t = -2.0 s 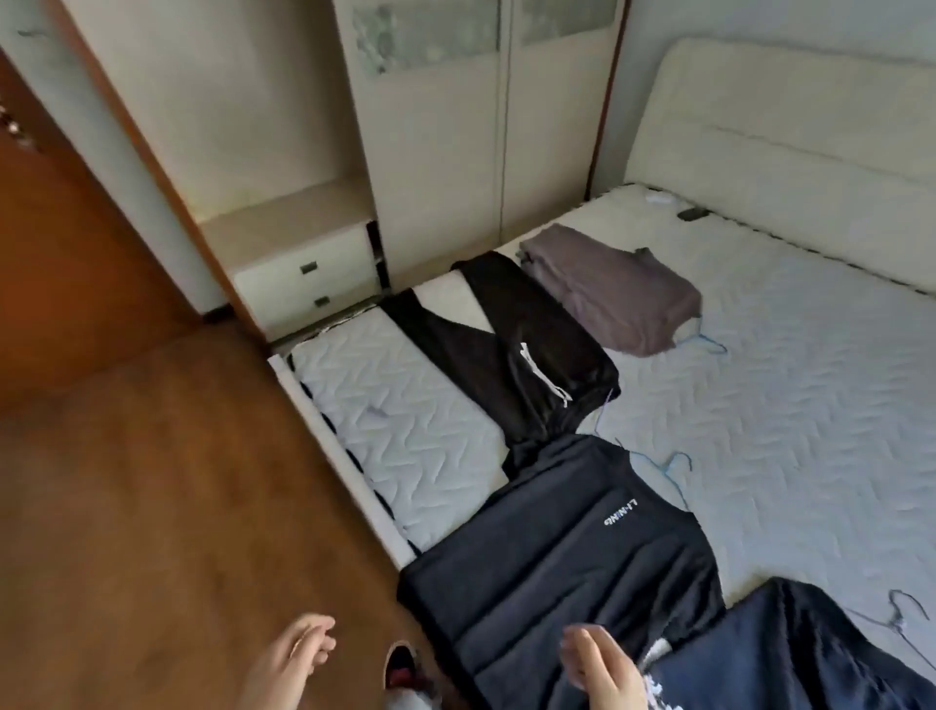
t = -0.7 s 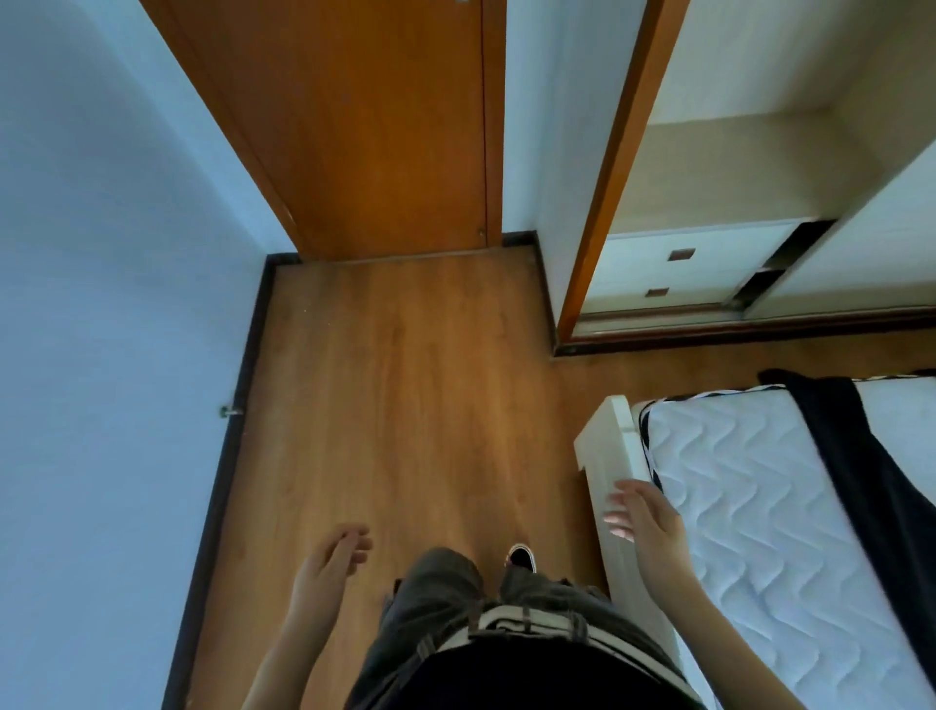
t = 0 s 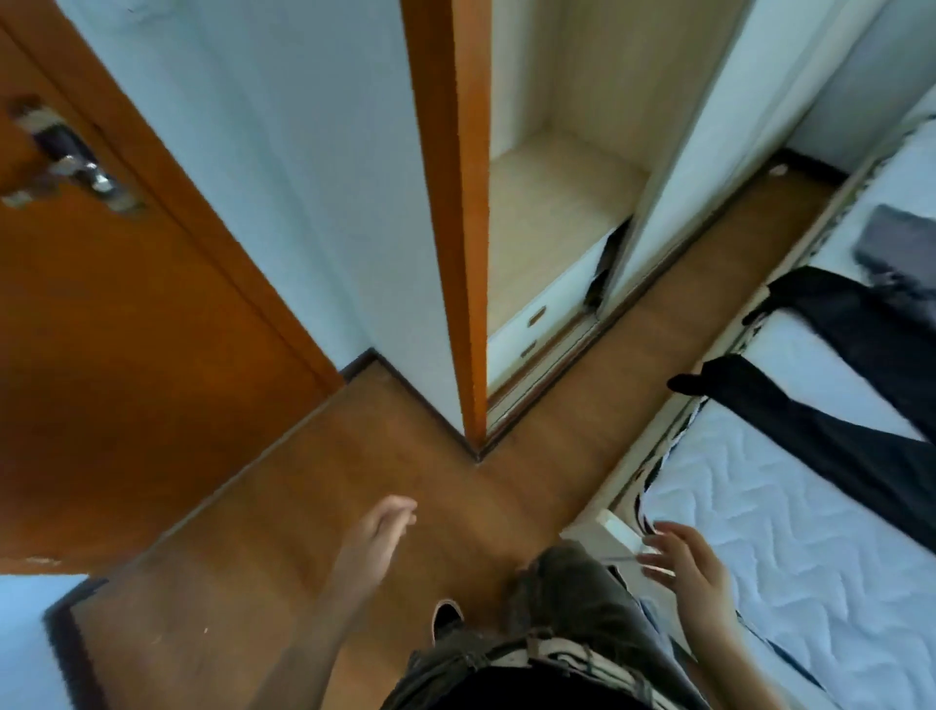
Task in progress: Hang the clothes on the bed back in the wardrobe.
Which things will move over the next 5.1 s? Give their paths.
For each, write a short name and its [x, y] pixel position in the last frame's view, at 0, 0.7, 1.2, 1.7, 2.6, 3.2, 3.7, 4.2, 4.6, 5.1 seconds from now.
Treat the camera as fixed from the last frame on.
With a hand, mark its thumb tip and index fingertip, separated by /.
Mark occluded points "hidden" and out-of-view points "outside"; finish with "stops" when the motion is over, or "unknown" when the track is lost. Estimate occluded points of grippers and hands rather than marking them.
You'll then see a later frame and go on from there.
gray-purple T-shirt on blue hanger: [904, 261] [904, 261] [904, 261] [904, 261] [904, 261] [904, 261] [904, 261] outside outside outside
left hand: [407, 510]/[425, 513] [591, 282]/[604, 293] [724, 184]/[733, 191] [809, 129]/[816, 136] outside outside outside outside outside outside
right hand: [669, 535]/[650, 530] [829, 347]/[814, 337] [856, 271]/[839, 265] [922, 218]/[908, 212] outside outside outside outside outside outside

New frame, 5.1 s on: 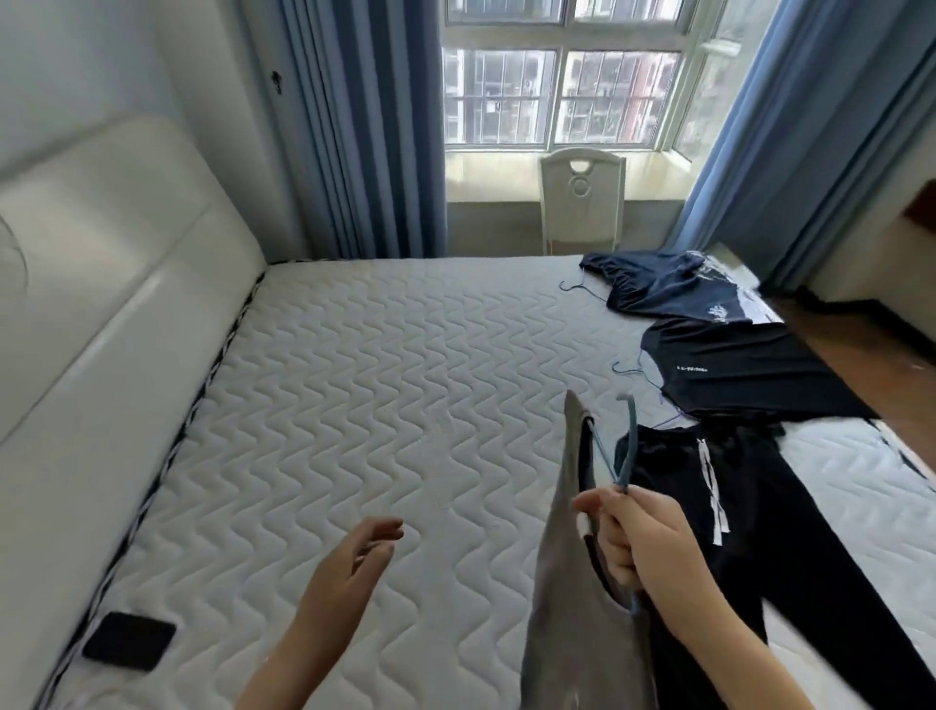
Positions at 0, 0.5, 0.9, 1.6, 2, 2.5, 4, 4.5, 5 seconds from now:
gray-purple T-shirt on blue hanger: [582, 615] outside outside outside outside outside outside outside outside
left hand: [388, 551]/[410, 537] outside outside outside outside outside outside outside outside
right hand: [608, 489]/[579, 511] outside unknown

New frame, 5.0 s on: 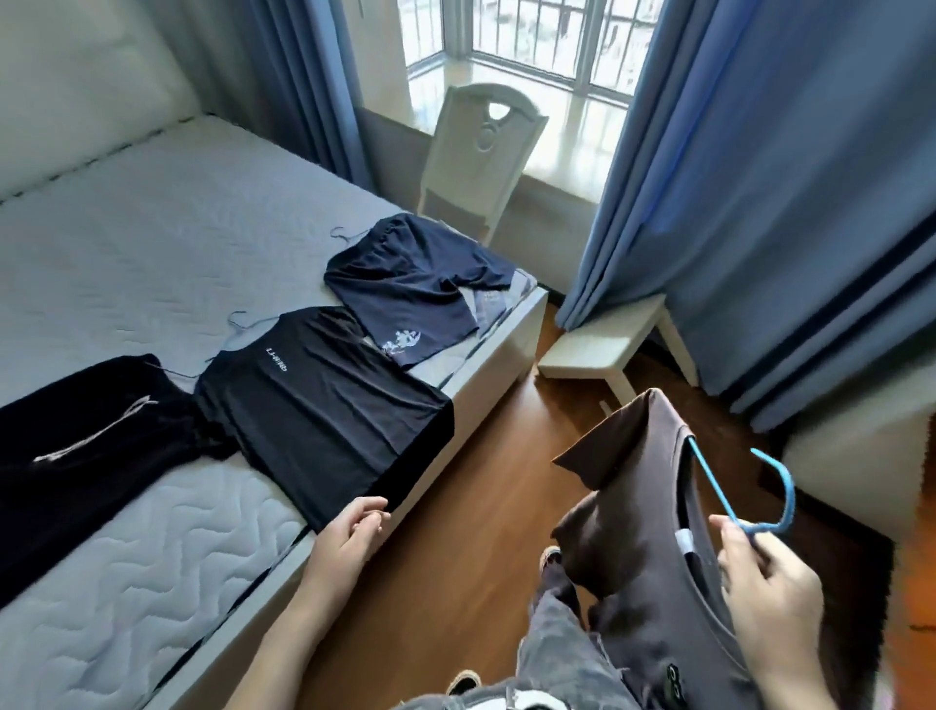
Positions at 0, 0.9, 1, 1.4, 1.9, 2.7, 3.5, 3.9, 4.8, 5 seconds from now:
gray-purple T-shirt on blue hanger: [643, 571] [496, 254] [461, 245] [385, 277] hidden hidden [418, 258] [319, 453] outside hidden
black Li-Ning T-shirt on blue hanger: [322, 410] [322, 410] [322, 410] [322, 410] hidden hidden [289, 461] outside outside outside
left hand: [376, 515]/[392, 508] [311, 401]/[317, 387] [292, 374]/[298, 360] [231, 323]/[236, 321] unknown
right hand: [722, 523]/[708, 529] [469, 183]/[479, 210] [439, 187]/[448, 210] [359, 233]/[362, 242] unknown

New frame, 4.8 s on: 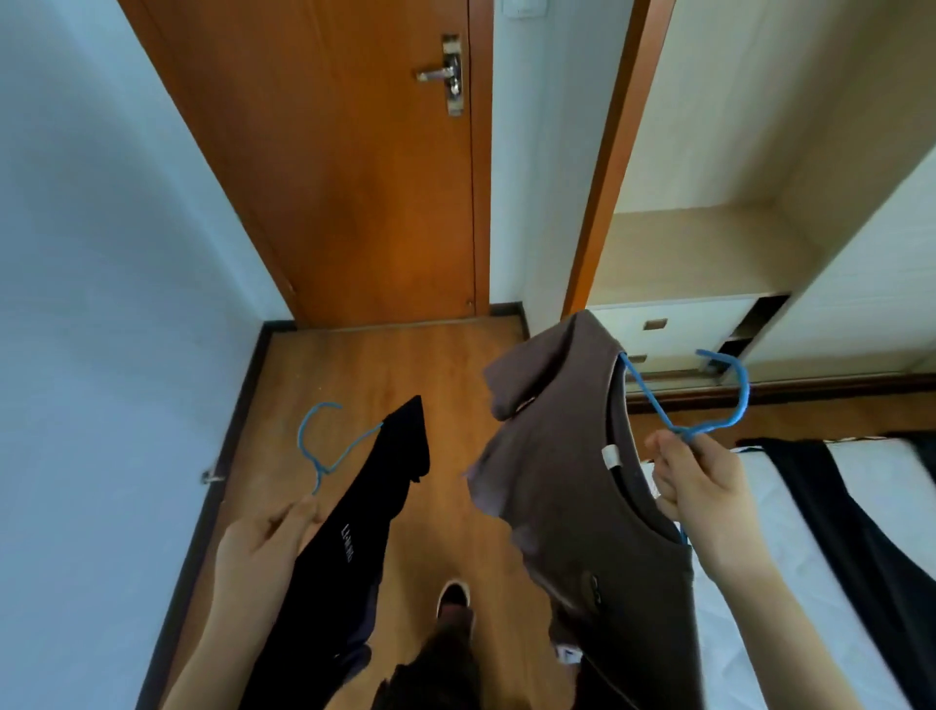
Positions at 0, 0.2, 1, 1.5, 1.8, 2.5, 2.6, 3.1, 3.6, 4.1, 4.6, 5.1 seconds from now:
gray-purple T-shirt on blue hanger: [592, 520] [583, 411] [739, 206] [837, 79] [837, 9] outside outside outside outside outside outside outside
black Li-Ning T-shirt on blue hanger: [336, 571] [375, 456] [650, 210] [733, 85] [760, 3] outside outside outside outside outside outside outside
left hand: [312, 499]/[325, 530] [374, 371]/[381, 391] [648, 130]/[646, 148] outside outside outside outside outside outside outside outside outside
right hand: [662, 435]/[647, 454] [649, 336]/[632, 358] [816, 137]/[792, 157] outside outside outside outside outside outside outside outside outside

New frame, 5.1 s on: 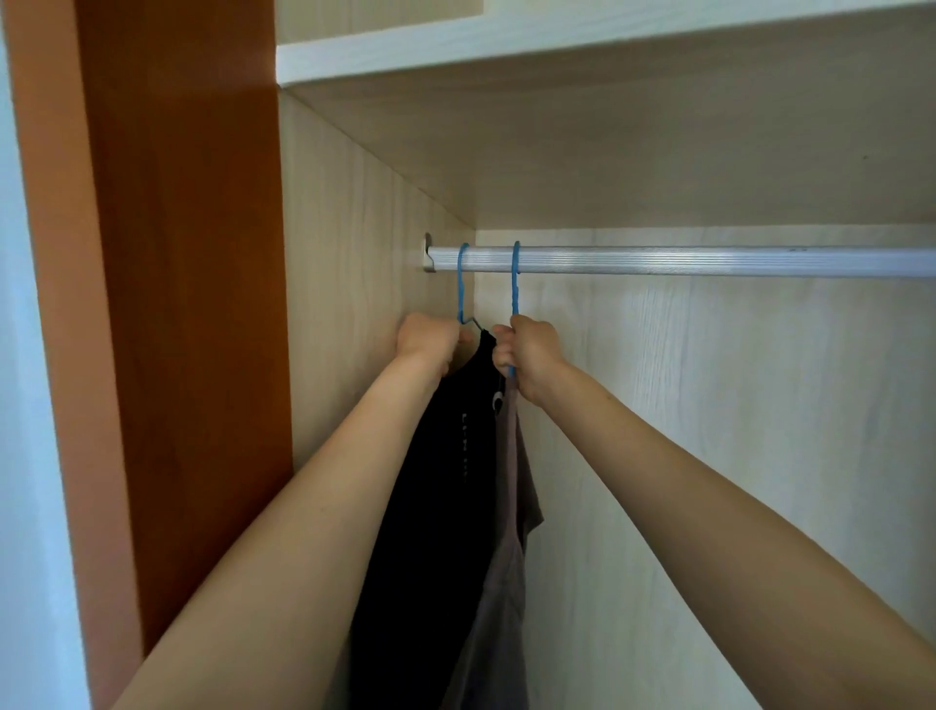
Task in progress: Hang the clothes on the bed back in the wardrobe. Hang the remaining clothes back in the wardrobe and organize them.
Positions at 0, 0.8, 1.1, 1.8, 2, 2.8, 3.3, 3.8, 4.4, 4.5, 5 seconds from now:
gray-purple T-shirt on blue hanger: [500, 564] outside stops
left hand: [462, 338]/[464, 341] outside unknown
right hand: [514, 331]/[499, 330] outside outside unknown

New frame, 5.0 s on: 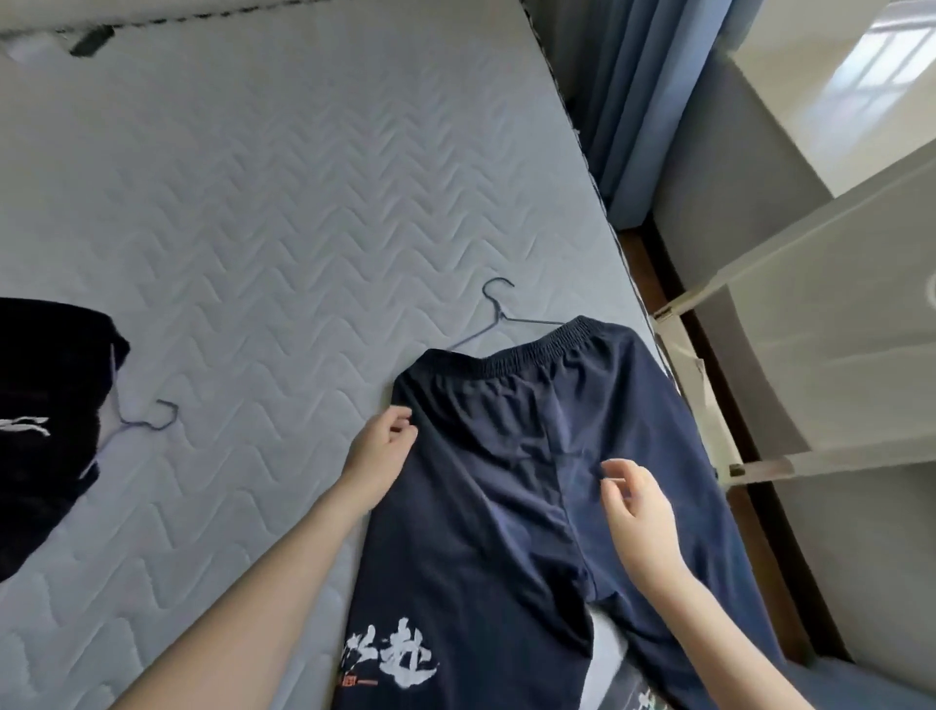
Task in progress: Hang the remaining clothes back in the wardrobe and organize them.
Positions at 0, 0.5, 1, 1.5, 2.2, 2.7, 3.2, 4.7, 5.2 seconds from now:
navy shorts on purple hanger: [541, 498] [548, 475] [563, 475] hidden hidden hidden hidden hidden hidden
left hand: [412, 428]/[414, 414] [484, 343]/[474, 339] [499, 319]/[493, 340] unknown
right hand: [607, 486]/[596, 475] [594, 495]/[597, 462] [624, 478]/[617, 461] outside outside unknown

